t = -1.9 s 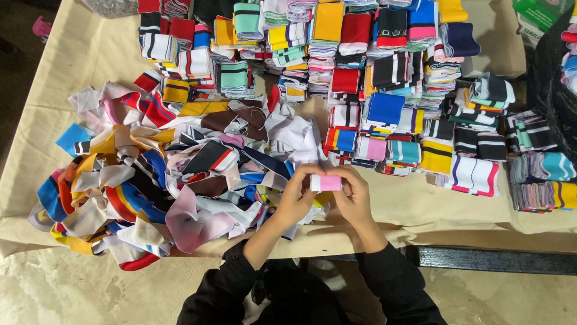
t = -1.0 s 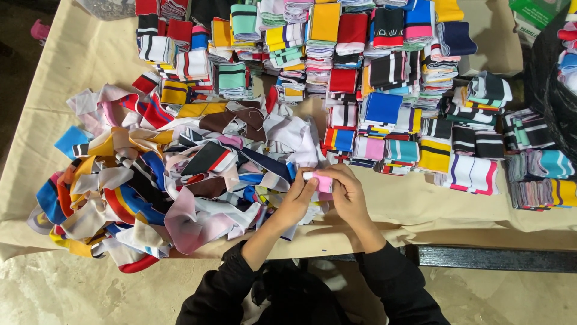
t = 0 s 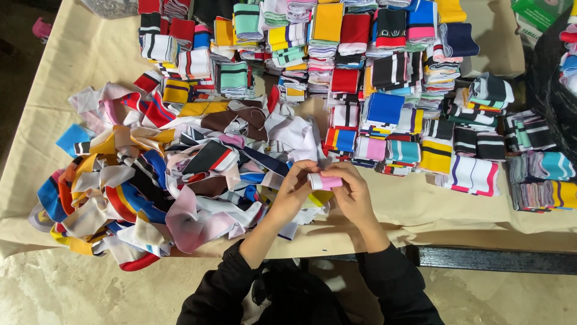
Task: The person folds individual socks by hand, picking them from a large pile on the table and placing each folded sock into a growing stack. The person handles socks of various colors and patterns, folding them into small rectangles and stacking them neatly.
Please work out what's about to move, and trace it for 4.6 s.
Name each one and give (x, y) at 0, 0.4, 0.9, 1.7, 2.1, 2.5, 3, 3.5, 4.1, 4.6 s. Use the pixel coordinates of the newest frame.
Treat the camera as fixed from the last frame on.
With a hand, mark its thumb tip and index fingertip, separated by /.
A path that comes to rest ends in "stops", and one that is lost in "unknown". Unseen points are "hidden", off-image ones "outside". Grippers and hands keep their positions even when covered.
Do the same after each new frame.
pink and white sock: (325, 181) (319, 178) (364, 163) (374, 148) stops
pink and white sock: (232, 141) (232, 141) (232, 141) (232, 141) (232, 141) (232, 141) (232, 141) (289, 149) (304, 158) (316, 181)
left hand: (314, 181)/(315, 164) (313, 178)/(308, 155) (321, 180)/(316, 155) (318, 180)/(317, 159) (316, 179)/(316, 158) (282, 164)/(280, 150) (275, 154)/(249, 141) (319, 186)/(322, 166) (316, 192)/(328, 187) (301, 164)/(305, 163)
right hand: (332, 178)/(322, 173) (335, 181)/(325, 162) (373, 168)/(372, 157) (369, 156)/(381, 143) (367, 155)/(368, 148) (330, 160)/(324, 155) (327, 162)/(317, 160) (319, 169)/(322, 149) (336, 168)/(339, 164) (360, 168)/(361, 151)

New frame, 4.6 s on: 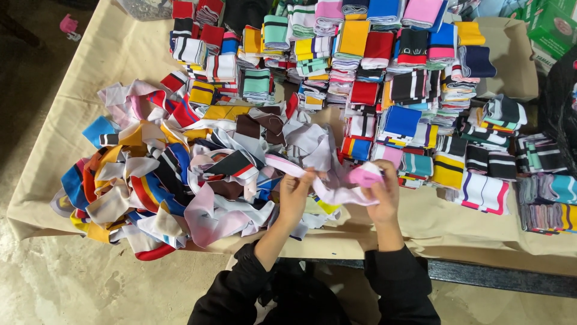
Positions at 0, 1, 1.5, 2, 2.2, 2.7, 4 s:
pink and white sock: (334, 188) (351, 183) (341, 191) (356, 195) (360, 190) (335, 190) (294, 161)
left hand: (315, 171)/(318, 170) (327, 184)/(325, 184) (330, 185)/(331, 171) (301, 168)/(300, 172) (301, 169)/(300, 169) (299, 174)/(286, 166) (230, 155)/(233, 123)
right hand: (374, 178)/(375, 163) (369, 179)/(381, 161) (359, 196)/(362, 193) (387, 204)/(386, 193) (396, 196)/(394, 183) (364, 191)/(377, 203) (368, 176)/(361, 171)

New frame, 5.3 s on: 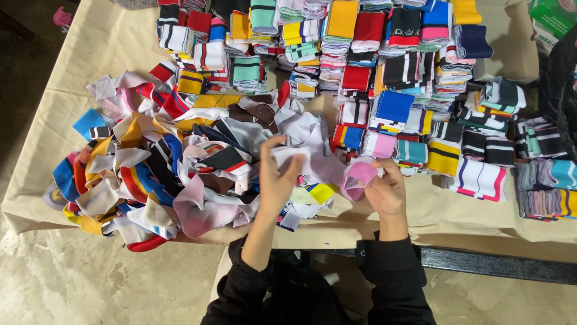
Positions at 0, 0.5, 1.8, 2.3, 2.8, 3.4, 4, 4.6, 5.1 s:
pink and white sock: (335, 172) (329, 177) (331, 180) (334, 184) (337, 185) (338, 186) (337, 187) stops
left hand: (303, 158)/(286, 138) (313, 167)/(328, 177) (329, 171)/(313, 145) (342, 184)/(331, 159) (338, 175)/(336, 170) (337, 174)/(337, 170) (334, 175)/(333, 167) (327, 170)/(325, 163) (335, 176)/(327, 161)
right hand: (370, 177)/(372, 162) (350, 203)/(351, 210) (338, 178)/(340, 154) (339, 173)/(342, 177) (339, 175)/(341, 179) (341, 175)/(341, 178) (338, 177)/(340, 179) (334, 179)/(339, 166) (335, 179)/(338, 181)

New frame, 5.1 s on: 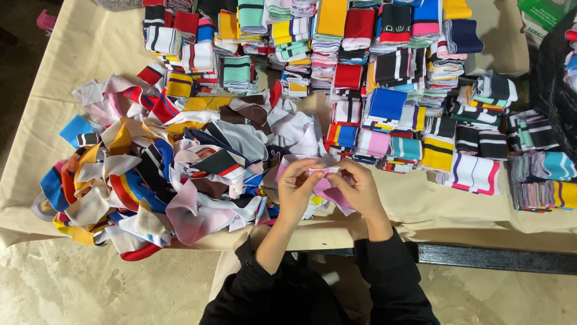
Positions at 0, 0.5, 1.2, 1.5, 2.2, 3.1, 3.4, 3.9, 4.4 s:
pink and white sock: (325, 181) (330, 178) (371, 126) (374, 96) (360, 122) (339, 140) (338, 135) (330, 135) (345, 138)
left hand: (327, 171)/(319, 157) (329, 177)/(318, 152) (370, 133)/(362, 106) (367, 95)/(377, 85) (344, 105)/(354, 92) (315, 120)/(340, 121) (329, 127)/(340, 124) (317, 132)/(324, 130) (342, 136)/(337, 119)
right hand: (328, 175)/(330, 176) (332, 170)/(338, 173) (386, 114)/(382, 116) (382, 101)/(381, 90) (381, 109)/(367, 112) (360, 125)/(346, 127) (356, 123)/(341, 121) (349, 137)/(341, 115) (353, 127)/(346, 127)

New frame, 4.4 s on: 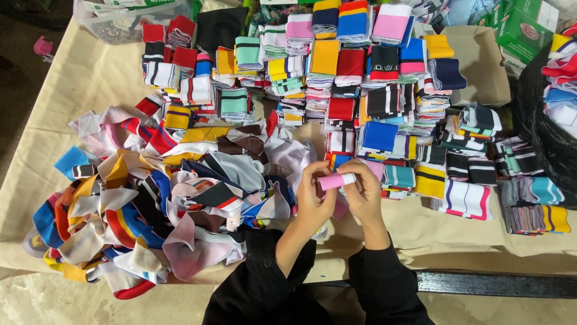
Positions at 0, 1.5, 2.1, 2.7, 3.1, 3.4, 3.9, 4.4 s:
pink and white sock: (336, 182) (337, 178) (325, 173) (327, 173) (325, 173) (323, 173) (330, 174) (332, 174)
left hand: (334, 180)/(328, 164) (332, 172)/(334, 165) (315, 171)/(318, 165) (323, 173)/(325, 168) (321, 176)/(324, 172) (316, 176)/(319, 171) (326, 172)/(325, 167) (320, 164)/(325, 157)
right hand: (344, 172)/(337, 172) (354, 166)/(341, 167) (347, 170)/(341, 172) (337, 170)/(333, 171) (336, 169)/(331, 168) (333, 176)/(327, 151) (334, 174)/(330, 172) (343, 165)/(336, 164)

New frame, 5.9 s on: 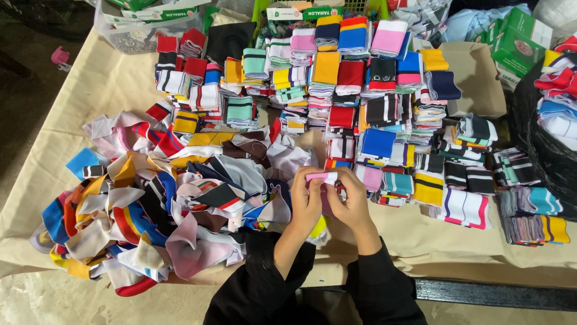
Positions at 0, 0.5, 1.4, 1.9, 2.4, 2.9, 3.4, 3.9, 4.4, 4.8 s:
pink and white sock: (322, 180) (337, 185) (333, 181) (329, 179) (329, 180) (330, 180) (318, 175) (318, 176) (329, 177) (353, 186)
left hand: (316, 176)/(323, 173) (338, 185)/(327, 165) (329, 177)/(330, 164) (326, 176)/(325, 161) (326, 175)/(323, 163) (307, 169)/(325, 157) (311, 176)/(313, 164) (314, 176)/(316, 165) (330, 182)/(316, 156) (341, 193)/(339, 206)
right hand: (326, 181)/(320, 174) (344, 177)/(337, 173) (346, 174)/(334, 173) (331, 179)/(327, 171) (337, 176)/(330, 176) (343, 173)/(333, 175) (328, 184)/(333, 154) (325, 185)/(328, 155) (332, 181)/(332, 168) (361, 176)/(368, 164)

